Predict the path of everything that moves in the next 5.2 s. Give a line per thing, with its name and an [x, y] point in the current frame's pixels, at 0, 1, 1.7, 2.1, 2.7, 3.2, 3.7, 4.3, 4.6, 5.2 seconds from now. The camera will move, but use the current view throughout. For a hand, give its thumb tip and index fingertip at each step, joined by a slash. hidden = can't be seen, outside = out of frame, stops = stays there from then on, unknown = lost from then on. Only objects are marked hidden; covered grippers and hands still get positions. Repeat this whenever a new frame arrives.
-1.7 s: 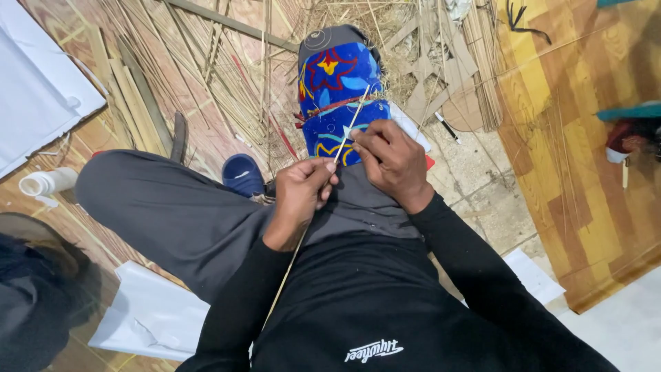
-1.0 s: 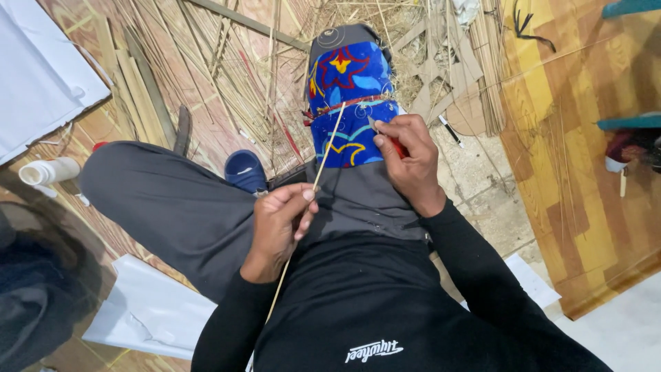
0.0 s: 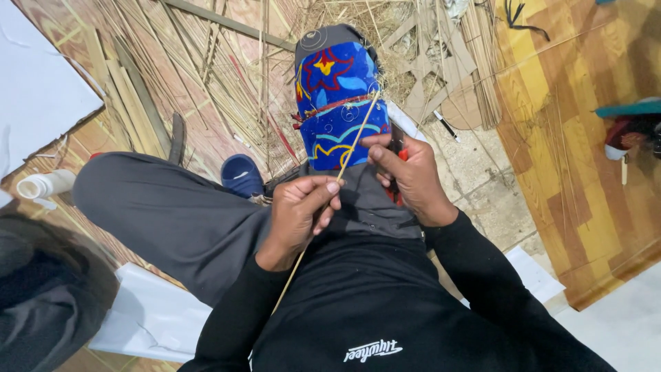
thin bamboo strip: [326, 205] [334, 197] [327, 195] [343, 166] [340, 67] [282, 110] [271, 38] [264, 49] [312, 23] [360, 59]
red utility knife: [399, 163] [387, 162] [389, 155] [395, 133] [385, 46] [314, 112] [313, 44] [299, 80] [343, 88] [400, 123]
left hand: [336, 184]/[339, 179] [336, 187]/[342, 179] [339, 166]/[344, 163] [340, 171]/[343, 162] [299, 183]/[300, 179] [278, 134]/[278, 130] [281, 150]/[282, 142] [279, 138]/[281, 132] [304, 125]/[306, 120] [333, 133]/[335, 131]
right hand: [370, 149]/[366, 140] [352, 153]/[361, 148] [367, 149]/[367, 133] [375, 110]/[369, 111] [364, 2]/[358, 3] [275, 95]/[278, 91] [274, 17]/[275, 10] [260, 66]/[263, 61] [308, 63]/[308, 57] [387, 103]/[384, 88]

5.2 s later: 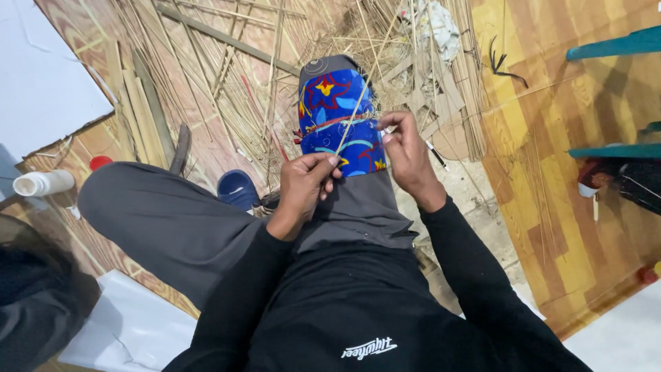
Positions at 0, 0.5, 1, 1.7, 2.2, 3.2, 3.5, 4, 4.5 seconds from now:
thin bamboo strip: [364, 93] [368, 111] [373, 104] [373, 101] [372, 98] [371, 103] [369, 105] [363, 121] [336, 163]
red utility knife: [398, 153] [390, 141] [394, 132] [392, 151] [388, 168] [387, 165] [387, 165] [388, 163] [393, 159]
left hand: [334, 158]/[335, 156] [348, 163]/[350, 159] [342, 171]/[342, 167] [331, 176]/[333, 174] [328, 171]/[330, 171] [325, 182]/[324, 187] [319, 189]/[321, 194] [301, 222]/[303, 224] [259, 275]/[258, 275]
right hand: [387, 134]/[384, 121] [363, 120]/[364, 120] [368, 110]/[370, 112] [374, 143]/[374, 127] [350, 164]/[351, 151] [353, 159]/[352, 151] [354, 158]/[351, 150] [355, 158]/[354, 149] [362, 149]/[362, 139]

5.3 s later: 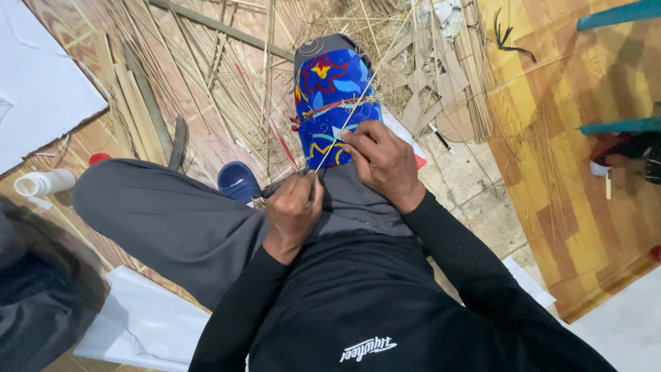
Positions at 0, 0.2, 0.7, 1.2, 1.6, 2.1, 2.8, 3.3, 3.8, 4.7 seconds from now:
thin bamboo strip: [366, 89] [358, 100] [337, 144] [332, 148] [364, 94] [367, 93] [326, 162] [292, 211] [310, 104] [359, 77]
red utility knife: [382, 149] [381, 149] [386, 147] [385, 145] [385, 147] [385, 148] [385, 149] [385, 147] [415, 139] [375, 126]
left hand: [310, 176]/[310, 180] [300, 193]/[302, 198] [254, 257]/[252, 259] [257, 262]/[256, 258] [305, 187]/[305, 191] [309, 179]/[308, 183] [247, 279]/[246, 278] [216, 326]/[213, 327] [269, 218]/[270, 217] [324, 152]/[329, 154]
right hand: [344, 145]/[344, 139] [344, 144]/[344, 139] [354, 139]/[352, 130] [353, 135]/[352, 129] [348, 140]/[348, 133] [347, 142]/[349, 135] [354, 140]/[352, 132] [355, 135]/[353, 127] [396, 123]/[397, 113] [341, 120]/[340, 109]

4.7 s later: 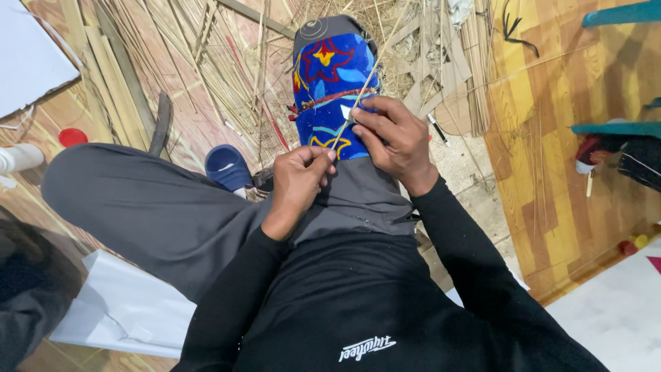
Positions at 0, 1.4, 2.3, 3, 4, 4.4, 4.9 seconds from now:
thin bamboo strip: [372, 74] [364, 75] [356, 103] [369, 74] [377, 72] [371, 81] [358, 108]
red utility knife: [388, 133] [384, 148] stops
left hand: [329, 152]/[333, 154] [331, 153]/[336, 157] [306, 198]/[310, 198] [326, 157]/[331, 158] [330, 152]/[336, 156] [320, 164]/[325, 170] [293, 214]/[297, 214]
right hand: [353, 124]/[353, 112] [348, 145]/[344, 137] [350, 142]/[348, 134] [349, 143]/[346, 136] [353, 143]/[350, 136] stops

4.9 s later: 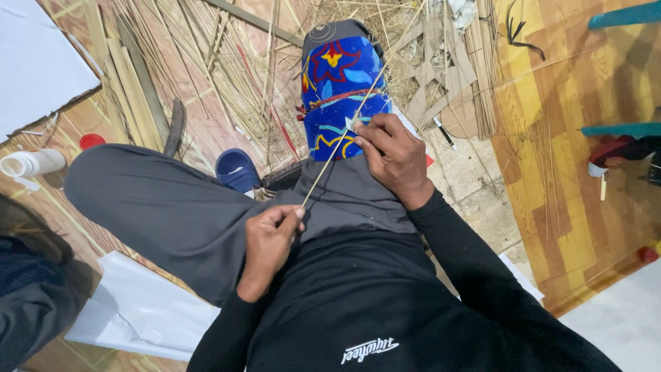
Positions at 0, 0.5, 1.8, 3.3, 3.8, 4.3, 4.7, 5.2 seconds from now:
thin bamboo strip: [362, 106] [370, 87] [369, 93] [288, 225] [318, 96] [371, 61] [374, 67] [379, 67]
red utility knife: [390, 144] [390, 144] [388, 145] [392, 138] [419, 124] [404, 150] [398, 145] [389, 141]
left hand: [299, 210]/[303, 210] [318, 181]/[323, 183] [314, 189]/[319, 193] [209, 339]/[218, 339] [263, 210]/[264, 206] [319, 148]/[320, 144] [321, 147]/[326, 144] [329, 146]/[330, 143]
right hand: [356, 137]/[355, 130] [354, 140]/[352, 135] [354, 138]/[352, 132] [362, 126]/[362, 115] [401, 110]/[408, 89] [371, 146]/[365, 126] [355, 148]/[339, 125] [348, 138]/[351, 129]

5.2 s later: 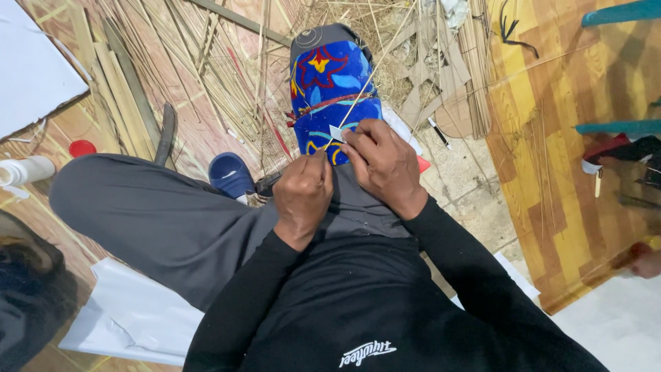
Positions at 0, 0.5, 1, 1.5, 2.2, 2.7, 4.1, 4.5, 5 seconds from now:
thin bamboo strip: [371, 75] [369, 77] [368, 82] [366, 88] [340, 135] [302, 179] [317, 70] [328, 46] [310, 59]
red utility knife: [382, 150] [381, 148] [380, 148] [381, 146] [386, 144] [387, 142] [357, 155] [352, 121] [345, 87]
left hand: [322, 155]/[323, 152] [320, 159]/[321, 155] [313, 166]/[314, 162] [309, 176]/[308, 175] [254, 255]/[252, 255] [221, 294]/[217, 296] [293, 193]/[296, 188] [312, 173]/[314, 168] [306, 164]/[306, 159]
right hand: [341, 147]/[344, 138] [340, 142]/[344, 136] [341, 142]/[343, 136] [343, 139]/[346, 133] [354, 135]/[353, 124] [356, 129]/[355, 123] [329, 142]/[321, 130] [321, 97]/[318, 90] [309, 53]/[311, 47]

